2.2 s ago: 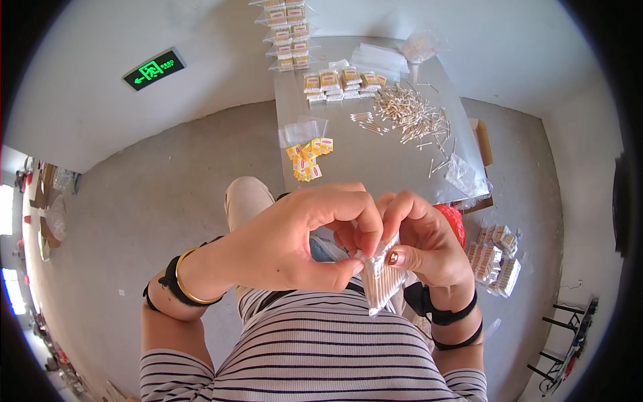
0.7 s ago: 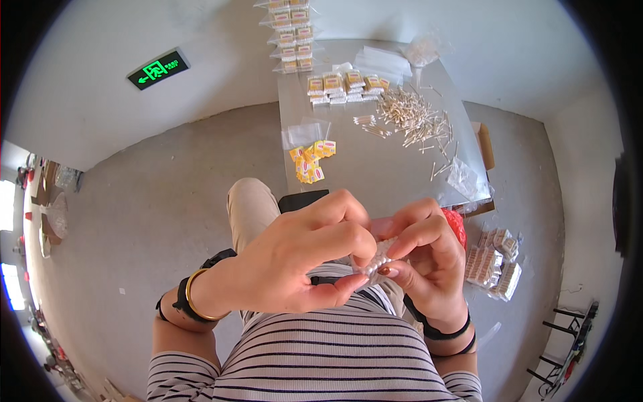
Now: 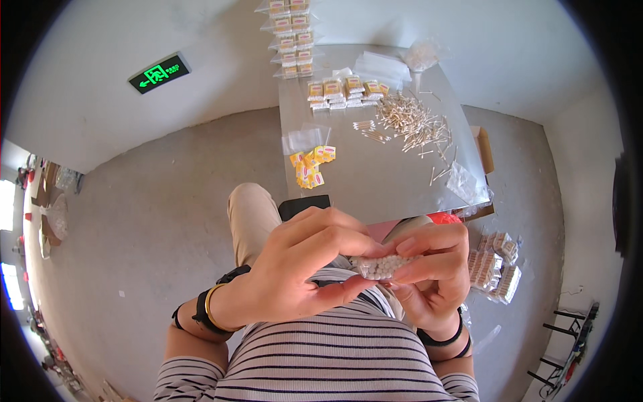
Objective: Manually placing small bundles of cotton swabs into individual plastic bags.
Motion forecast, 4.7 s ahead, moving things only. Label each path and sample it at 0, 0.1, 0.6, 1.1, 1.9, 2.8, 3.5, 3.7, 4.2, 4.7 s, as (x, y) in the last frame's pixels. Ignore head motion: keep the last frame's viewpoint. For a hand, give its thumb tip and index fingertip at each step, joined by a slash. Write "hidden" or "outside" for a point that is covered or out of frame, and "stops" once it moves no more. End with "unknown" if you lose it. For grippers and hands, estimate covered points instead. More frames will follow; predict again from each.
clear plastic bag of cotton swabs with yellow label: (380, 267) (380, 267) (386, 263) (383, 259) (370, 266) (374, 271) (364, 253) stops
left hand: (366, 280)/(374, 253) (362, 278)/(372, 253) (357, 276)/(367, 257) (353, 264)/(352, 247) (355, 282)/(353, 258) (346, 283)/(342, 264) (346, 275)/(352, 217) (342, 253)/(356, 203) (347, 266)/(347, 195) (349, 268)/(343, 186)
right hand: (377, 281)/(393, 270) (375, 282)/(394, 268) (381, 272)/(388, 250) (380, 270)/(384, 248) (363, 292)/(374, 249) (372, 292)/(383, 258) (364, 283)/(375, 255) (362, 279)/(373, 254) stops

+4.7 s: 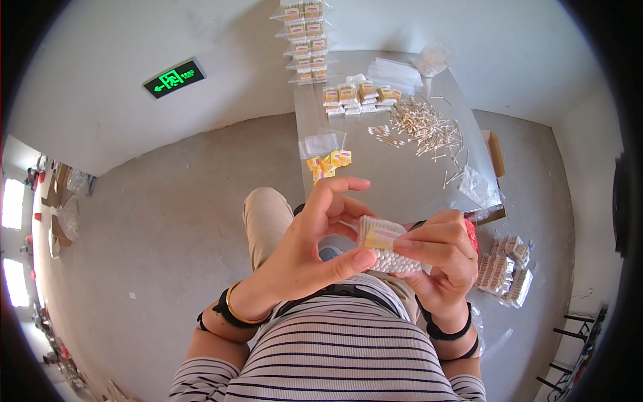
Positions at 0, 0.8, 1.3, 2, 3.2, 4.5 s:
clear plastic bag of cotton swabs with yellow label: (387, 247) (380, 244) (388, 258) (383, 268) (374, 277) (373, 252)
left hand: (374, 259)/(365, 184) (377, 268)/(371, 184) (372, 270)/(381, 234) (370, 269)/(368, 253) (363, 280)/(363, 257) (368, 263)/(366, 237)
right hand: (388, 271)/(397, 247) (386, 268)/(389, 246) (380, 277)/(389, 250) (374, 284)/(382, 260) (377, 288)/(372, 262) (391, 258)/(392, 228)

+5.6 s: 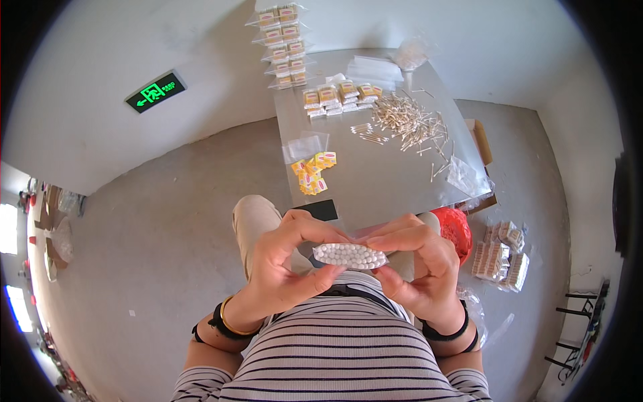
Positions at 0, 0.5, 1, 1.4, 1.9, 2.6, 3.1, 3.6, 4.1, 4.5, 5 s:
clear plastic bag of cotton swabs with yellow label: (351, 256) (353, 257) (348, 264) (341, 276) (334, 287) (338, 256) (340, 251) (337, 253) (338, 257) (334, 266) (341, 273)
left hand: (340, 270)/(340, 244) (355, 274)/(348, 244) (359, 282)/(352, 250) (351, 287)/(347, 261) (353, 287)/(341, 267) (352, 269)/(344, 235) (354, 262)/(345, 230) (353, 269)/(348, 238) (360, 273)/(354, 247) (361, 283)/(353, 257) (361, 284)/(362, 262)
right hand: (374, 269)/(373, 243) (379, 271)/(376, 245) (375, 276)/(373, 252) (374, 286)/(365, 267) (363, 293)/(361, 277) (366, 272)/(365, 250) (368, 260)/(367, 243) (366, 260)/(367, 248) (367, 264)/(373, 253) (364, 273)/(374, 258) (367, 282)/(377, 263)

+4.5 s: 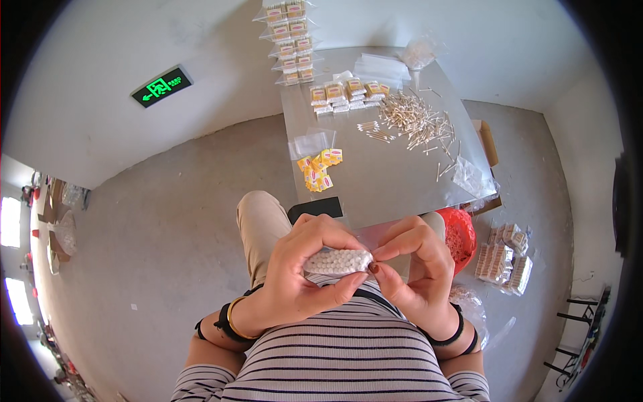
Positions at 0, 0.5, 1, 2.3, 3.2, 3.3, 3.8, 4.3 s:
clear plastic bag of cotton swabs with yellow label: (339, 263) (346, 271) (358, 284) (352, 255) (342, 241) (343, 244) (351, 250) (355, 255)
left hand: (366, 281)/(358, 255) (366, 282)/(367, 260) (368, 289)/(370, 269) (369, 265)/(368, 244) (363, 259)/(365, 229) (362, 258)/(364, 230) (370, 261)/(371, 245) (369, 263)/(375, 244)
right hand: (369, 272)/(379, 256) (372, 280)/(383, 262) (371, 287)/(389, 271) (386, 247)/(378, 237) (381, 258)/(384, 242) (382, 258)/(385, 241) (381, 258)/(388, 243) (380, 259)/(389, 247)

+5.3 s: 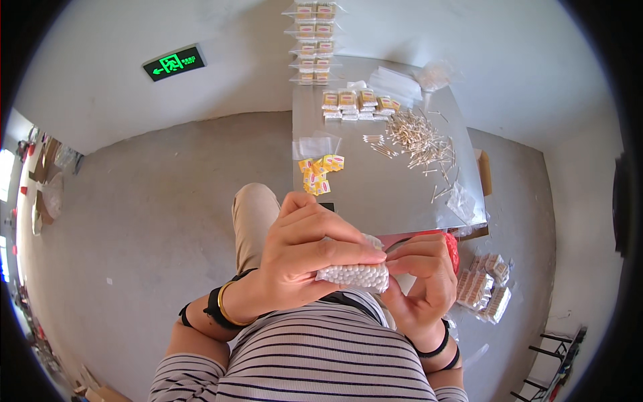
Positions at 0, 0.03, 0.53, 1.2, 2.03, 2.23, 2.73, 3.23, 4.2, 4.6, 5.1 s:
clear plastic bag of cotton swabs with yellow label: (354, 270) (354, 270) (352, 273) (358, 277) (354, 271) (352, 272) (350, 269) (354, 259) (359, 250) (360, 249) (348, 248)
left hand: (370, 278)/(377, 258) (369, 278)/(377, 259) (369, 282)/(376, 263) (371, 280)/(386, 262) (366, 283)/(367, 263) (360, 282)/(363, 263) (363, 289)/(359, 263) (366, 286)/(363, 253) (370, 271)/(378, 204) (367, 281)/(377, 201) (332, 238)/(357, 213)
right hand: (375, 274)/(390, 264) (374, 275)/(389, 265) (372, 278)/(389, 268) (376, 278)/(392, 269) (372, 280)/(390, 270) (373, 286)/(394, 273) (382, 283)/(385, 267) (389, 280)/(385, 264) (372, 269)/(383, 251) (373, 272)/(383, 256) (369, 266)/(382, 226)

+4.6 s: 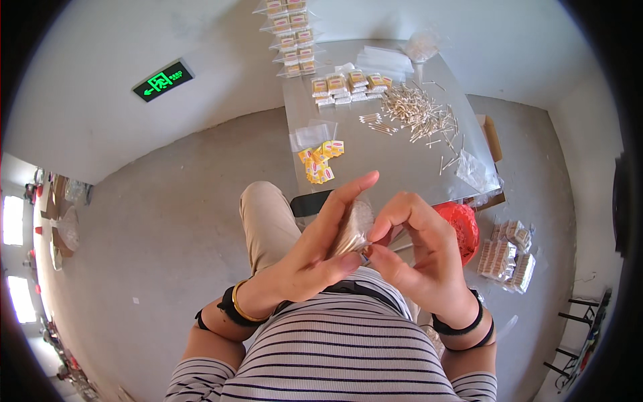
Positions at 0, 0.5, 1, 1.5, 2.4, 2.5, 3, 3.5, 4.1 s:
clear plastic bag of cotton swabs with yellow label: (354, 229) (343, 230) (398, 231) (422, 289) (417, 300) (416, 299) (404, 299) (401, 297) (411, 293)
left hand: (363, 262)/(370, 177) (325, 221)/(354, 194) (383, 214)/(410, 183) (426, 284)/(450, 232) (380, 288)/(397, 287) (382, 289)/(395, 286) (372, 290)/(382, 288) stops
right hand: (371, 252)/(378, 234) (366, 246)/(373, 202) (414, 271)/(427, 238) (428, 303)/(441, 278) (408, 309)/(413, 288) (407, 308)/(411, 287) (401, 306)/(398, 286) (395, 304)/(394, 285) (399, 303)/(404, 279)

